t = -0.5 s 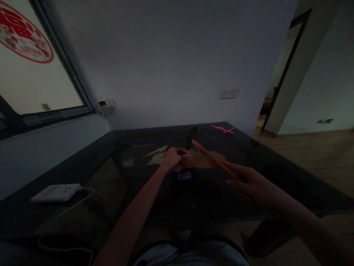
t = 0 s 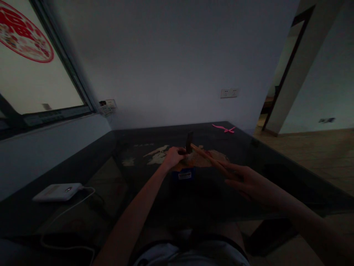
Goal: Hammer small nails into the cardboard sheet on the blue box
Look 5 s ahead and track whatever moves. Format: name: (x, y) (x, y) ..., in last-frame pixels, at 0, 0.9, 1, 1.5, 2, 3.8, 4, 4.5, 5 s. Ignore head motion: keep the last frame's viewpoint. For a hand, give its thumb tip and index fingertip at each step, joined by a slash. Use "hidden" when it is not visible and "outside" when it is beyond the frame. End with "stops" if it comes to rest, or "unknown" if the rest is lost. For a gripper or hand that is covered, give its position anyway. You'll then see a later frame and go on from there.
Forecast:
wooden-handled hammer: (212, 160) (212, 155) (211, 156) (211, 161) (224, 162) (276, 173) (251, 187) (220, 169) (216, 168)
small blue box: (184, 175) (184, 175) (184, 175) (184, 175) (184, 175) (207, 159) (210, 155) stops
brown cardboard sheet with nails: (200, 160) (200, 160) (200, 160) (200, 160) (200, 160) (213, 148) (218, 144) stops
left hand: (188, 155)/(188, 154) (188, 155)/(188, 154) (188, 155)/(188, 154) (188, 155)/(188, 155) (176, 145)/(177, 142) (204, 163)/(196, 151) (207, 159)/(202, 149) (197, 167)/(195, 160) (197, 172)/(199, 166)
right hand: (225, 179)/(216, 163) (226, 178)/(215, 159) (226, 179)/(215, 161) (226, 181)/(215, 164) (237, 189)/(231, 170) (280, 198)/(283, 197) (260, 196)/(265, 198) (226, 173)/(231, 171) (223, 170)/(226, 167)

